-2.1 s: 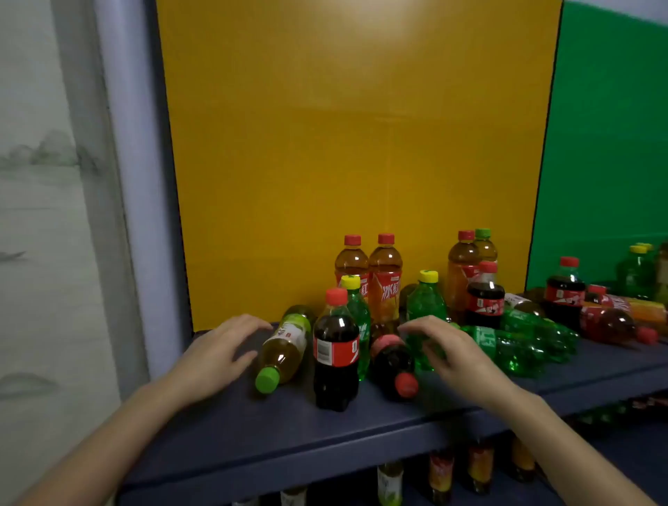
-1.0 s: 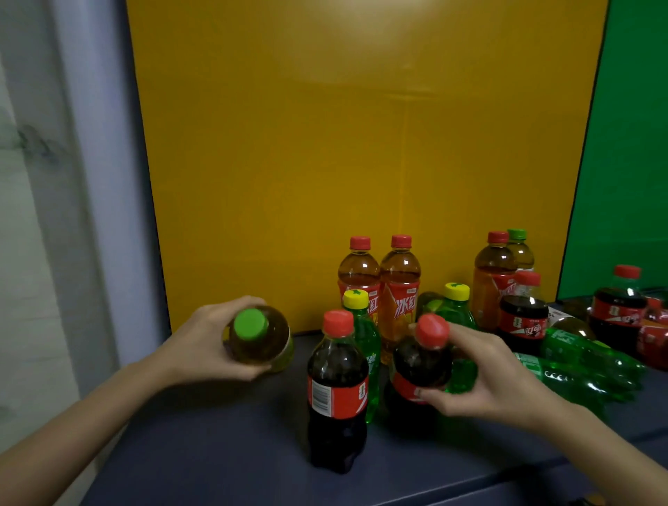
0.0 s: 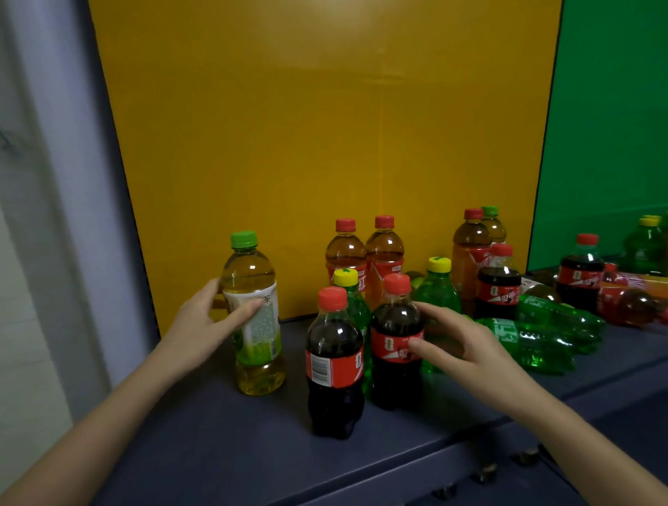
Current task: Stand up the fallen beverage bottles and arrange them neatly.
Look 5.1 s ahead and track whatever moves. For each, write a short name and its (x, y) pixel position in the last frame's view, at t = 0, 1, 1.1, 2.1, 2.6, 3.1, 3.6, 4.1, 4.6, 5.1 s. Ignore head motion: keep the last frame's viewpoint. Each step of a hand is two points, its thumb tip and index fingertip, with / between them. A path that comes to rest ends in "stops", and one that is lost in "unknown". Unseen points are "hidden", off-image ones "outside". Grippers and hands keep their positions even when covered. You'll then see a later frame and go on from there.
green tea bottle: (253, 316) (255, 289) stops
small Sprite bottle: (522, 345) (532, 322) (553, 309) (568, 313) (569, 313) (565, 316) (563, 312) (557, 311) stops
green tea bottle: (414, 282) (414, 282) (414, 282) (433, 293) (452, 276) (430, 271) (441, 270) (448, 256) stops
small Sprite bottle: (558, 321) (558, 321) (558, 321) (558, 321) (558, 321) (558, 321) (558, 321) (558, 321) (542, 306) (539, 310)
left hand: (265, 304)/(255, 281) (504, 328)/(516, 330) (503, 323)/(509, 317) (475, 308)/(445, 286) (502, 254)/(459, 232) (462, 230)/(424, 222) (464, 236)/(427, 225) outside/(655, 299) (567, 298)/(526, 298) (561, 301)/(512, 306)
right hand: (410, 346)/(402, 300) (540, 343)/(530, 289) (568, 335)/(550, 284) (580, 335)/(560, 290) (583, 335)/(564, 289) (580, 334)/(561, 291) (585, 326)/(565, 284) (580, 283)/(558, 264) (559, 295)/(528, 273) (548, 296)/(524, 287)

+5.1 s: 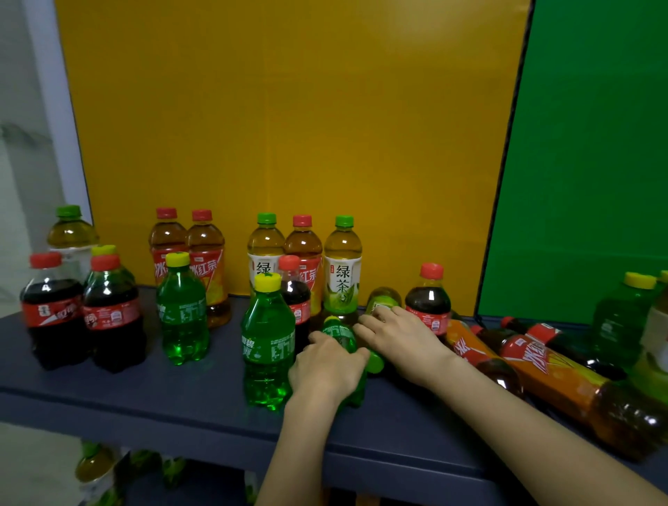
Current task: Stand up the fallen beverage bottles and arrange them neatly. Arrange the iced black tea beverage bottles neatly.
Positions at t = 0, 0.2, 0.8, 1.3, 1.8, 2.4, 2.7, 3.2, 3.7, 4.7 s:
small Sprite bottle: (342, 347) (337, 336) (343, 321) (343, 324) (338, 333) stops
green tea bottle: (380, 321) (379, 323) (377, 287) stops
iced black tea bottle: (482, 362) (482, 362) (482, 362) (482, 362) (482, 362) (489, 376) (486, 375) (497, 324) (474, 298) (474, 288)
large iced black tea bottle: (564, 381) (564, 381) (564, 381) (564, 381) (564, 381) (543, 374) (528, 366) (575, 337) (595, 355) (497, 330)
left hand: (361, 345)/(312, 333) (357, 338)/(314, 325) (370, 350)/(319, 301) (365, 355)/(318, 305) (375, 364)/(374, 339) (460, 377)/(504, 329) (467, 392)/(515, 356) (516, 351)/(507, 294) (500, 286)/(459, 263) (585, 381)/(579, 388)
right hand: (380, 338)/(354, 318) (393, 364)/(369, 327) (357, 275)/(387, 243) (358, 262)/(389, 241) (461, 232)/(454, 230) (526, 380)/(536, 334) (530, 386)/(542, 339) (581, 359)/(614, 309) (586, 372)/(639, 328) (513, 367)/(536, 316)

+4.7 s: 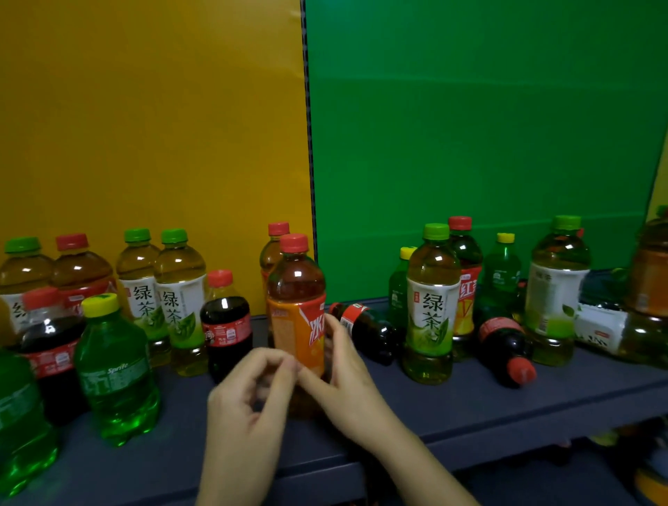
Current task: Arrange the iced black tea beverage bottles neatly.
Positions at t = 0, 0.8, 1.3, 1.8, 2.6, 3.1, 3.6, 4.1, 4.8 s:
small cola bottle: (365, 330) (364, 328) (362, 309) (369, 313) (386, 314) stops
small cola bottle: (506, 347) (502, 348) (523, 310) (503, 319) (496, 321) stops
large green tea bottle: (611, 329) (611, 329) (611, 329) (611, 329) (611, 329) (605, 331) (605, 325) (580, 273) (537, 267)
small cola bottle: hidden (596, 298) (596, 298) (596, 298) (596, 298) (568, 293) (553, 276) (584, 263) (578, 281)
left hand: (299, 364)/(310, 368) (381, 300)/(339, 314) (384, 303)/(340, 293) (391, 325)/(347, 284) (643, 356)/(646, 343) (600, 343)/(619, 307) (603, 344)/(616, 299) (596, 292)/(570, 256) (563, 258)/(522, 244)
right hand: (282, 359)/(314, 302) (551, 380)/(485, 347) (522, 337)/(502, 287) (497, 322)/(495, 276) (662, 309)/(643, 301) (577, 293)/(566, 288) (553, 285)/(555, 267) (573, 275)/(575, 251) (568, 293)/(581, 263)

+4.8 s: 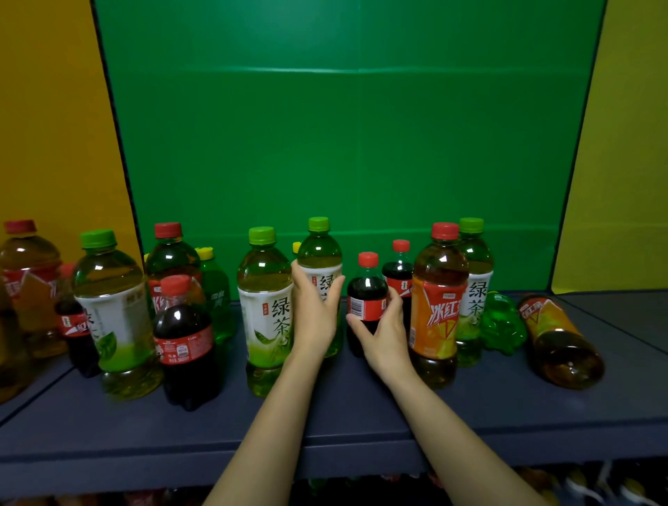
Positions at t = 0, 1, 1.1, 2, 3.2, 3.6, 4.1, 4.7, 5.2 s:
large green tea bottle: (320, 284) (339, 279) stops
small Sprite bottle: (501, 322) (501, 322) (523, 312) (502, 283) (517, 296) stops
large iced black tea bottle: (558, 340) (558, 340) (558, 340) (563, 302) (574, 296) (572, 297) (345, 357) outside outside
large iced black tea bottle: (438, 305) (438, 305) (438, 305) (438, 305) (451, 305) (451, 320) outside hidden outside
left hand: (338, 276)/(301, 257) (545, 325)/(537, 308) (541, 307)/(526, 291) (524, 282)/(483, 276) (467, 327)/(445, 303) (464, 333)/(430, 315) outside/(50, 496) outside outside
right hand: (348, 316)/(386, 283) (588, 311)/(583, 309) (576, 303)/(575, 304) (565, 295)/(582, 266) (567, 319)/(580, 282) (587, 320)/(572, 285) (341, 419)/(336, 337) outside outside

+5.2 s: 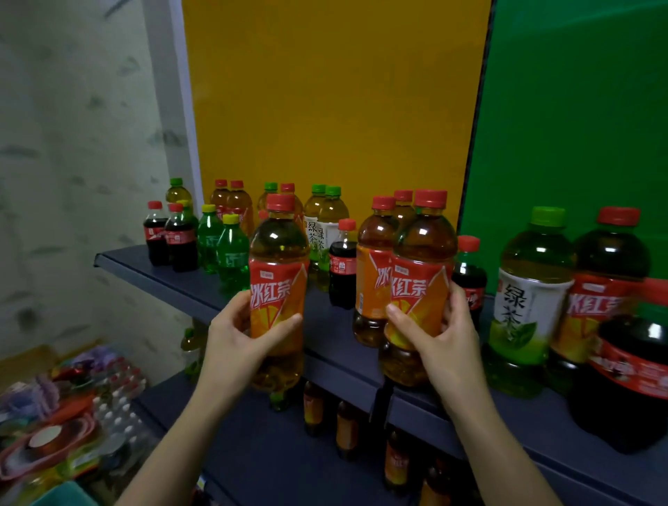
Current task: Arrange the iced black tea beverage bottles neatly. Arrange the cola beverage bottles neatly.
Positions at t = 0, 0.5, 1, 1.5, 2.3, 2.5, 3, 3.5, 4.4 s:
small cola bottle: (468, 282) (468, 282) (468, 282) (468, 282) (457, 301) (452, 303) (440, 308) (506, 343) outside
large iced black tea bottle: (420, 289) (405, 284) (393, 277) stops
large iced black tea bottle: (279, 293) (308, 262) (304, 251) (297, 249) stops
small cola bottle: (344, 264) (344, 264) (344, 264) (344, 264) (324, 266) (320, 268) (296, 268) (338, 266) outside
left hand: (308, 318)/(283, 292) (333, 293)/(324, 266) (338, 286)/(335, 260) (332, 252)/(332, 235) (329, 269)/(322, 246) (325, 273)/(315, 252) (300, 274)/(279, 249) (343, 296)/(335, 242) outside
right hand: (387, 312)/(423, 271) (365, 294)/(415, 268) (355, 287)/(407, 261) (430, 283)/(467, 255) (426, 301)/(486, 274) (421, 304)/(482, 277) (408, 310)/(470, 281) (459, 359)/(558, 303) outside

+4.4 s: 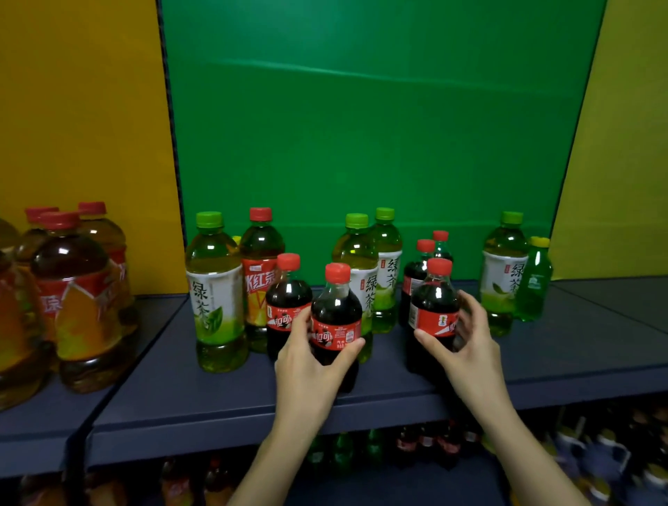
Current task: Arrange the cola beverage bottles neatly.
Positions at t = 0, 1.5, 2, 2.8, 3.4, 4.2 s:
small cola bottle: (434, 317) (456, 299) (456, 299) (456, 299) (456, 299) hidden
large green tea bottle: (385, 269) (385, 269) (381, 266) (380, 267) (402, 285) (131, 333)
small cola bottle: (336, 328) (311, 308) stops
large green tea bottle: (356, 269) (356, 269) (359, 281) (383, 300) (357, 309) outside
left hand: (369, 338)/(323, 301) (350, 324)/(335, 308) (380, 311)/(336, 278) (407, 329)/(367, 298) (393, 342)/(336, 299) outside
right hand: (413, 334)/(449, 289) (397, 299)/(403, 263) (367, 292)/(395, 259) (370, 298)/(383, 278) (390, 308)/(395, 273) (72, 395)/(139, 318)

